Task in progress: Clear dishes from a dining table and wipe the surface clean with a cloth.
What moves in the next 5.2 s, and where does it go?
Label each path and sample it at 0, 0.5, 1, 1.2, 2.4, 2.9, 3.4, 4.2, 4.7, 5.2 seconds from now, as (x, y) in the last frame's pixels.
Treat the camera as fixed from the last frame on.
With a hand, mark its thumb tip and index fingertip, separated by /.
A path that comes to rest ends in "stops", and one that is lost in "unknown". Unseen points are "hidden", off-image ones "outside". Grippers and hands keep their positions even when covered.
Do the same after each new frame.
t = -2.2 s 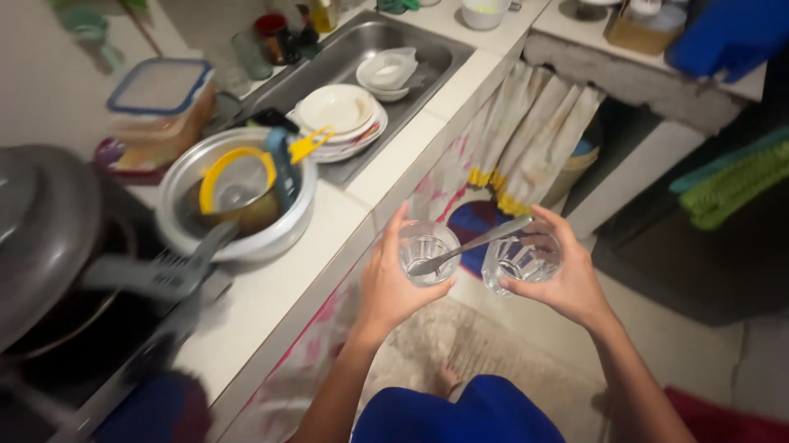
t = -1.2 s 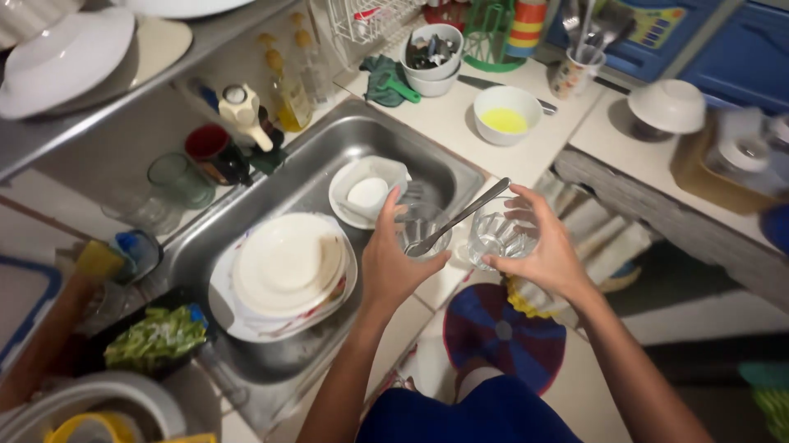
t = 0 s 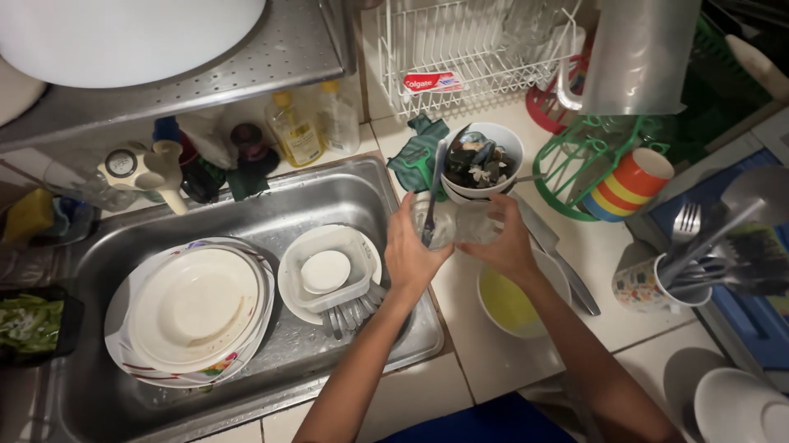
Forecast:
metal spoon: (434, 197) (442, 189) (441, 191) (440, 189) (382, 283) (386, 309) stops
green vegetable peeler: (424, 170) (424, 170) (424, 170) (424, 170) (424, 170) (424, 170) (417, 171) (407, 172) (317, 194) (67, 266)
dark green cloth: (415, 153) (415, 153) (415, 153) (415, 153) (415, 153) (415, 153) (415, 153) (419, 157) (318, 226) (174, 290)
left hand: (453, 242)/(408, 191) (465, 246)/(415, 184) (376, 227)/(367, 211) (339, 254)/(331, 237) (295, 305)/(295, 292) (291, 279)/(295, 270) (366, 197)/(373, 197) (406, 191)/(396, 190) (292, 216)/(298, 212) (145, 267)/(151, 260)
right hand: (459, 247)/(494, 194) (473, 199)/(504, 177) (443, 154)/(455, 157) (441, 150)/(452, 162) (402, 280)/(401, 269) (375, 207)/(384, 208) (435, 177)/(440, 178) (398, 171)/(423, 170) (331, 213)/(339, 189) (128, 269)/(106, 241)

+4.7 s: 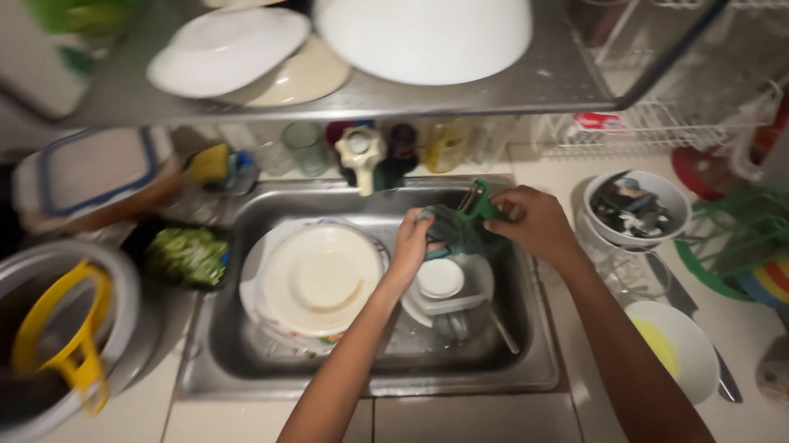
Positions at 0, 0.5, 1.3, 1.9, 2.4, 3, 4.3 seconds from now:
green vegetable peeler: (483, 203) (314, 217) outside outside outside outside hidden
dark green cloth: (456, 231) (340, 258) (203, 271) outside outside outside (304, 290)
left hand: (429, 217)/(432, 213) (314, 230)/(317, 225) (208, 239)/(220, 238) outside outside outside (347, 207)/(352, 196)
right hand: (487, 223)/(495, 203) (338, 231)/(328, 202) outside outside outside outside (317, 249)/(309, 217)

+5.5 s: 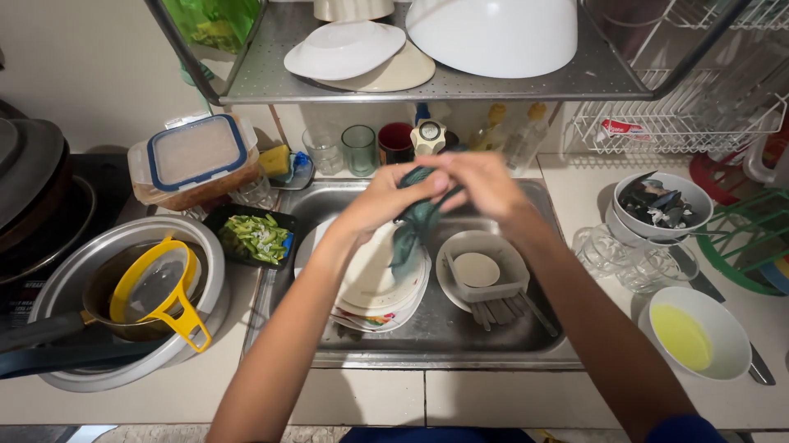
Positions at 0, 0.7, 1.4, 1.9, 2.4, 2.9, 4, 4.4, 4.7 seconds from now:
dark green cloth: (417, 215) (447, 252) (417, 254) (422, 242) (427, 241) (424, 230) (435, 227) (437, 247) (433, 261)
left hand: (444, 182)/(443, 177) (424, 216)/(422, 208) (406, 193)/(413, 203) (416, 196)/(418, 198) (438, 198)/(428, 195) (362, 200)/(374, 204) (426, 202)/(426, 202) (458, 217)/(466, 200) (439, 207)/(454, 197)
right hand: (443, 159)/(423, 157) (443, 209)/(438, 202) (400, 145)/(423, 136) (417, 223)/(433, 202) (434, 199)/(430, 199) (472, 177)/(455, 187) (498, 155)/(492, 154) (451, 178)/(450, 179) (435, 203)/(432, 207)

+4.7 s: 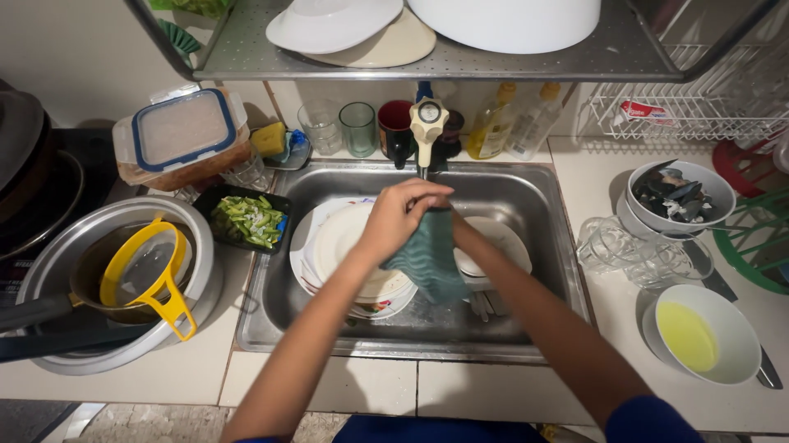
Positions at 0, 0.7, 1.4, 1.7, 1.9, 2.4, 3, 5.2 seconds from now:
dark green cloth: (430, 255) (394, 289) (439, 264) (455, 267) (467, 332) (467, 387) (459, 363) (463, 208)
left hand: (438, 199)/(454, 189) (420, 242)/(379, 247) (438, 268)/(430, 241) (425, 263)/(414, 265) (440, 345)/(417, 348) (444, 405)/(447, 395) (445, 391)/(447, 360) (421, 196)/(440, 206)
right hand: (436, 192)/(433, 196) (408, 134)/(414, 109) (463, 242)/(464, 236) (488, 253)/(487, 238) (503, 338)/(490, 319) (512, 415)/(487, 394) (476, 380)/(462, 346) (480, 173)/(469, 168)

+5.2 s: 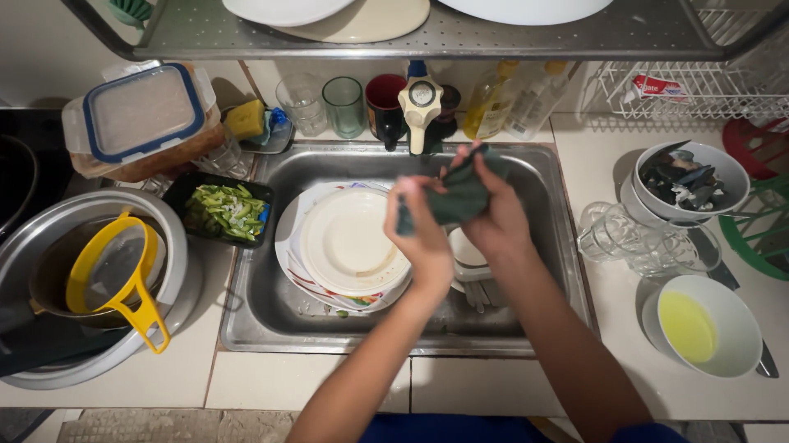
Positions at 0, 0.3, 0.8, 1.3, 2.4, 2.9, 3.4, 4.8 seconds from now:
dark green cloth: (456, 194) (443, 223) hidden hidden outside outside outside hidden
left hand: (409, 183)/(431, 193) (434, 180)/(439, 203) (482, 276)/(472, 280) (477, 244)/(463, 257) outside outside outside unknown
right hand: (475, 155)/(463, 148) (469, 177)/(457, 219) (404, 330)/(425, 323) (413, 315)/(428, 308) outside outside outside unknown

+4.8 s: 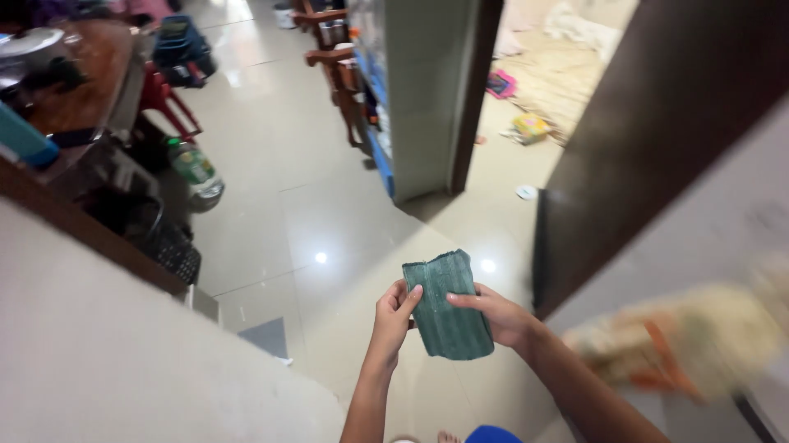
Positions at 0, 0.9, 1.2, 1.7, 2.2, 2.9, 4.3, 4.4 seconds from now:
dark green cloth: (446, 305) (299, 122) (280, 88) (246, 45) (218, 27) (169, 28) (79, 37) (81, 42)
left hand: (421, 287)/(425, 284) (279, 110)/(287, 116) (263, 85)/(268, 91) (235, 47)/(238, 50) (209, 27)/(211, 28) (157, 31)/(159, 40) (87, 22)/(72, 34) (85, 23)/(70, 34)
right hand: (434, 300)/(431, 295) (294, 108)/(294, 121) (274, 74)/(272, 89) (239, 31)/(240, 44) (213, 19)/(214, 26) (156, 16)/(161, 29) (88, 38)/(83, 37) (91, 41)/(80, 40)

